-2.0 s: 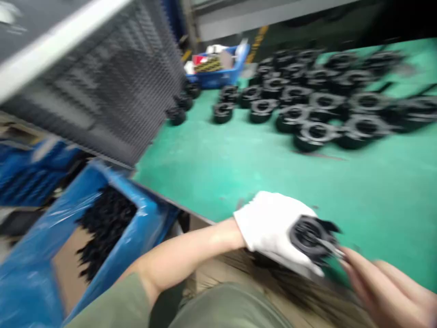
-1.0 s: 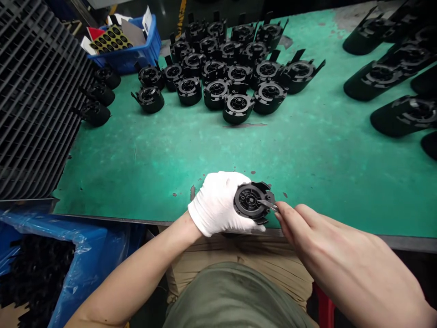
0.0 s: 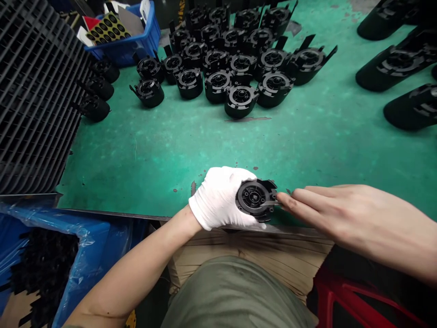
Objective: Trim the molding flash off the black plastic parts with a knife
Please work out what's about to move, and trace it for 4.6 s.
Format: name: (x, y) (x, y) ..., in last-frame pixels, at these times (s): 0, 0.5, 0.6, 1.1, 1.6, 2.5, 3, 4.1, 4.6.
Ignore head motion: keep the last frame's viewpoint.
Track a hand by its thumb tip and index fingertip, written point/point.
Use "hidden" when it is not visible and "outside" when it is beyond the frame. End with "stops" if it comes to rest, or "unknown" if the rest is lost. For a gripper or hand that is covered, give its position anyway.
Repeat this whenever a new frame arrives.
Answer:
black round plastic part: (255, 198) (255, 198) (255, 198) (256, 197) (257, 198) (256, 189) stops
metal trimming knife: (274, 201) (284, 203) (286, 205) (281, 206) (281, 200) (324, 175) (272, 190) stops
left hand: (271, 229)/(255, 184) (270, 227)/(255, 183) (273, 231)/(256, 176) (275, 215)/(253, 182) (276, 222)/(252, 183) (255, 213)/(264, 163) (261, 218)/(258, 162) stops
right hand: (314, 196)/(279, 197) (301, 215)/(291, 205) (304, 218)/(290, 207) (299, 209)/(289, 206) (311, 199)/(289, 203) (310, 184)/(305, 170) (291, 192)/(272, 188) (295, 187)/(264, 191) (300, 198)/(262, 195)

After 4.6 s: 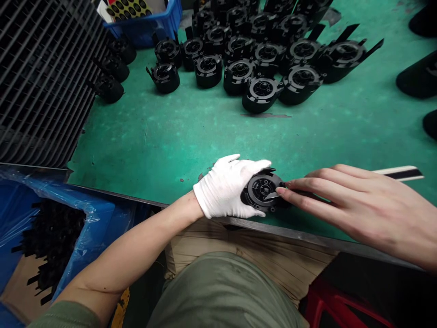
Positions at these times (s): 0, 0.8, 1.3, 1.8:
metal trimming knife: (281, 192) (295, 193) (291, 194) (310, 197)
right hand: (315, 204)/(273, 195) (311, 199)/(293, 189) (302, 202)/(294, 190) (310, 209)/(302, 193)

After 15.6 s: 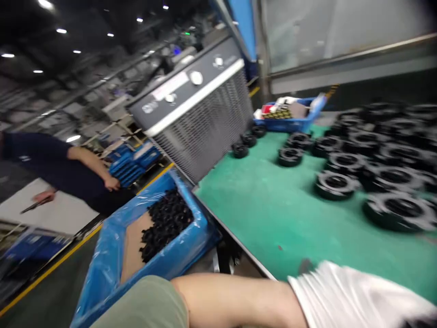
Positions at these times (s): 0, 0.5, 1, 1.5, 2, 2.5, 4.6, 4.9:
black round plastic part: outside outside outside outside outside (358, 254) stops

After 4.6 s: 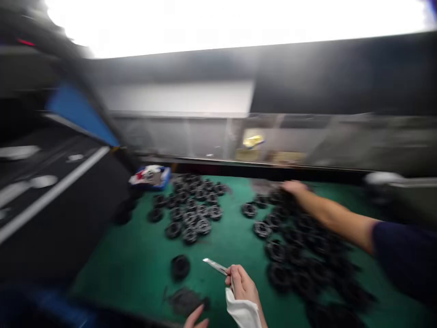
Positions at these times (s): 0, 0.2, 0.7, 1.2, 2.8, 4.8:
white work glove: (243, 312) (188, 323) (132, 255) (133, 226) (131, 222) (131, 222)
black round plastic part: hidden hidden hidden hidden (216, 214) outside
left hand: (232, 289)/(224, 269) (191, 327)/(191, 301) (133, 241)/(135, 245) (131, 232)/(129, 230) (187, 199)/(186, 197) (140, 286)/(142, 288)
right hand: (219, 263)/(222, 269) (173, 277)/(180, 282) unknown

